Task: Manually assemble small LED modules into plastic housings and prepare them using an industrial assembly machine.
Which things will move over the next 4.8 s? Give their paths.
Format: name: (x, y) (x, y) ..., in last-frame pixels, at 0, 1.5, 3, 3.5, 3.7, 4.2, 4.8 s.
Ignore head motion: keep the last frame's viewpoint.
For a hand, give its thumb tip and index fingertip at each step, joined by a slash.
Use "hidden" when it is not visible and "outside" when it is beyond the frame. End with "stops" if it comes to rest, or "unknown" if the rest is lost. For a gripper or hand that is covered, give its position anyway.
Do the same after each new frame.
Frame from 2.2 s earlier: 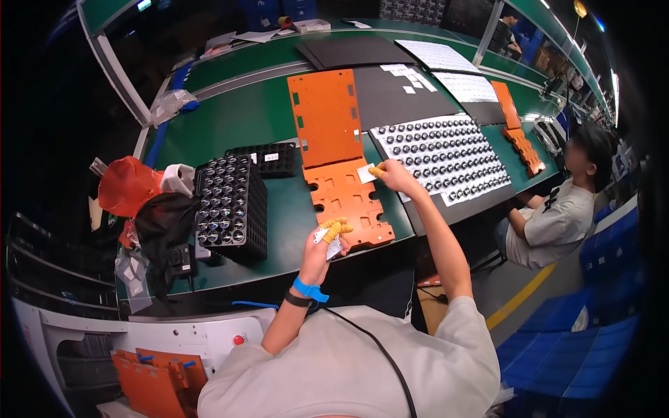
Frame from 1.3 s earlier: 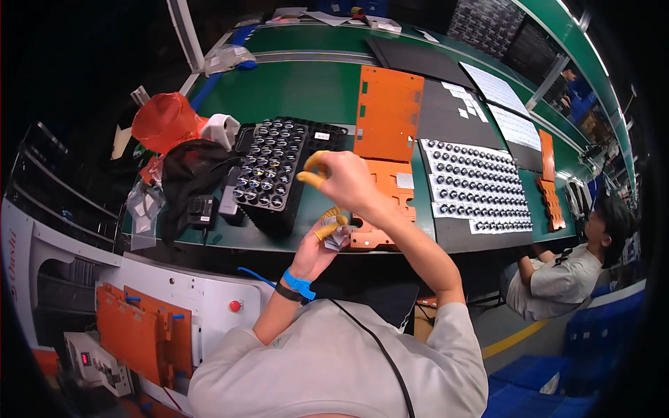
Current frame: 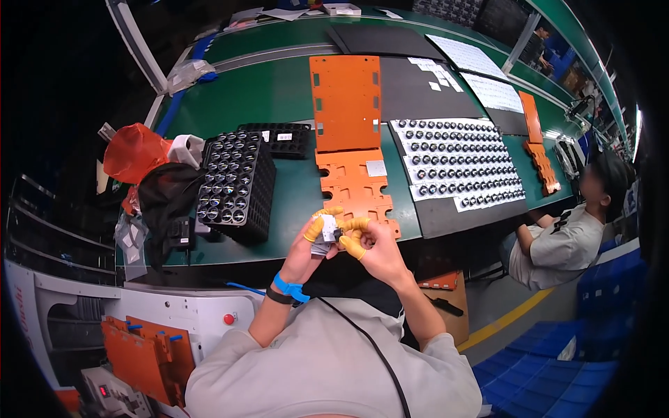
white square LED board: (329, 228) (362, 233) (380, 190) stops
stack of white LED boards: (321, 245) (345, 253) (308, 252) (308, 252) (311, 253) (310, 241) (314, 241)
round black lens housing: (339, 233) (368, 234) hidden hidden hidden hidden hidden
round black lens housing: hidden hidden hidden (251, 185) (280, 193) (340, 233) (342, 236)
left hand: (318, 217)/(338, 210) (348, 230)/(358, 232) (298, 242)/(314, 227) (295, 234)/(315, 227) (300, 234)/(320, 233) (313, 234)/(329, 218) (336, 242)/(331, 215)
right hand: (341, 239)/(342, 229) (361, 238)/(371, 222) (244, 195)/(254, 179) (239, 191)/(252, 175) (276, 202)/(284, 184) (344, 242)/(341, 225) (350, 246)/(346, 229)

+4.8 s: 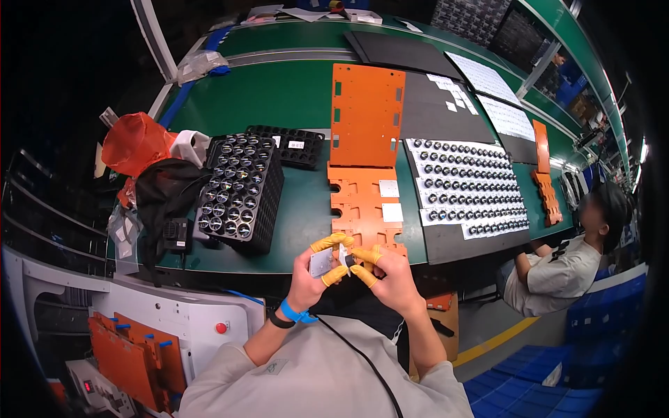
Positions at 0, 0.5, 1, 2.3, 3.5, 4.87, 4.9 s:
white square LED board: (343, 254) (379, 242) (405, 232) (395, 239) stops
white square LED board: hidden hidden hidden hidden (301, 270) (363, 237) (361, 237)
stack of white LED boards: (320, 262) hidden hidden (329, 290) (289, 268) hidden hidden
left hand: (344, 266)/(340, 236) (368, 258)/(371, 248) (384, 301)/(387, 296) (330, 273)/(347, 271) (321, 281)/(307, 233) (343, 242)/(345, 230) (344, 242)/(348, 235)
right hand: (357, 270)/(355, 253) (404, 237)/(409, 236) (409, 229)/(415, 242) (293, 217)/(296, 200) (332, 273)/(327, 252) (353, 244)/(358, 244) (352, 244)/(358, 245)

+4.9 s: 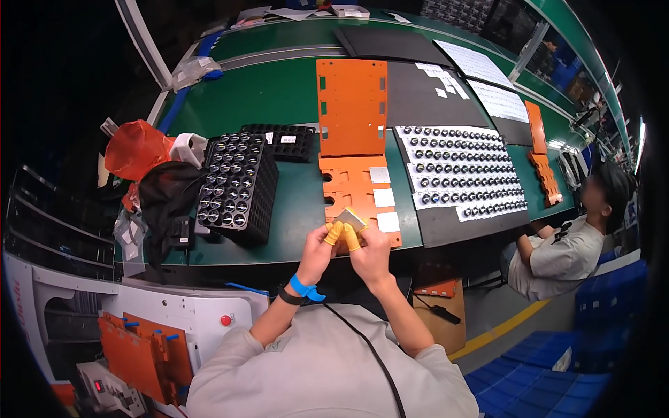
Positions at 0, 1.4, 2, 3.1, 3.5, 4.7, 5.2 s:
white square LED board: (351, 219) (331, 177) stops
white square LED board: hidden hidden hidden (311, 237) (321, 249) (344, 240) (329, 201)
stack of white LED boards: hidden hidden (297, 236) (294, 240) hidden (325, 245) hidden
round black lens housing: hidden hidden (253, 167) (333, 240) (329, 249) hidden hidden
left hand: (338, 227)/(343, 221) (324, 186)/(313, 183) (300, 242)/(305, 225) (296, 233)/(319, 219) (334, 256)/(321, 223) (343, 242)/(342, 224) (319, 202)/(312, 202)
right hand: (346, 229)/(352, 230) (319, 218)/(317, 198) (242, 171)/(255, 161) (334, 247)/(337, 235) (331, 253)/(336, 245) (356, 243)/(353, 226) (365, 233)/(372, 209)

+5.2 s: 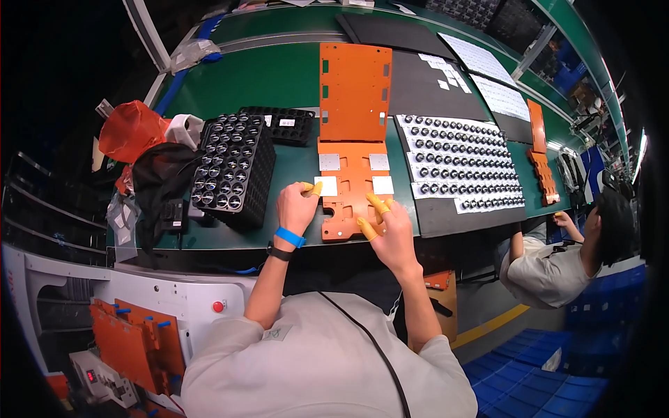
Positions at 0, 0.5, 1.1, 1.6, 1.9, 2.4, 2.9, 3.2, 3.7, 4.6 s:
stack of white LED boards: hidden hidden hidden (310, 216) (301, 214) (315, 220) (323, 220) (323, 220) (326, 225) (328, 214)
round black lens housing: hidden hidden (255, 136) (270, 149) (315, 212) (325, 222) (330, 223) (325, 218) (327, 220) hidden
left hand: (316, 187)/(309, 187) (322, 190)/(316, 187) (302, 211)/(308, 204) (300, 215)/(308, 193) (288, 228)/(300, 186) (331, 243)/(308, 204) (334, 240)/(316, 198) (308, 218)/(322, 200) (305, 215)/(330, 207) (321, 214)/(314, 209)
right hand: (362, 220)/(371, 196) (341, 218)/(343, 197) (242, 140)/(258, 131) (268, 157)/(278, 147) (318, 220)/(324, 205) (333, 233)/(331, 216) (336, 236)/(334, 212) (326, 238)/(327, 209) (324, 244)/(327, 210) (353, 229)/(357, 203)

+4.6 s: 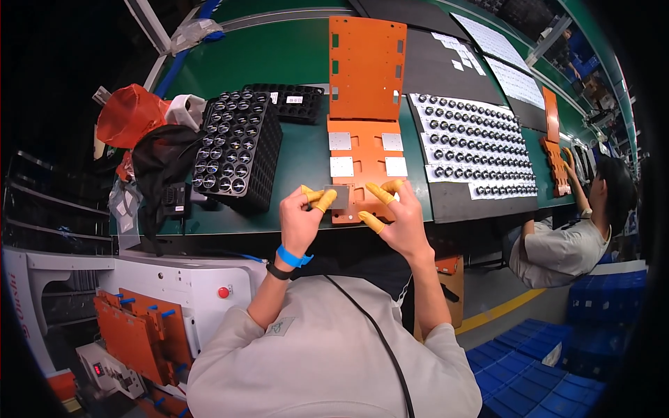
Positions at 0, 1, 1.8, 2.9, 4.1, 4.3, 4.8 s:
orange hinged fixture: (367, 156) (367, 156) (369, 167) (363, 185) outside outside outside
left hand: (331, 197)/(323, 191) (337, 195)/(329, 201) (335, 184)/(328, 207) (354, 218)/(338, 223) outside outside unknown
right hand: (364, 213)/(369, 186) (396, 95)/(411, 84) (385, 217)/(412, 167) (396, 183)/(392, 174) outside outside outside

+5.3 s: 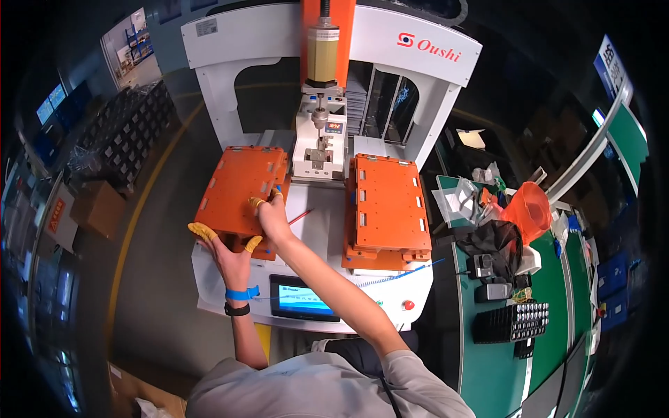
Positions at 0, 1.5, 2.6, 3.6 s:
orange hinged fixture: (390, 205) (389, 201) (381, 292) (472, 411)
left hand: (253, 236)/(201, 222) (267, 276)/(249, 280) (353, 279)/(376, 270) (463, 380)/(467, 395)
right hand: (254, 197)/(255, 188) (392, 236)/(384, 206) (377, 341)/(371, 317) outside/(456, 408)

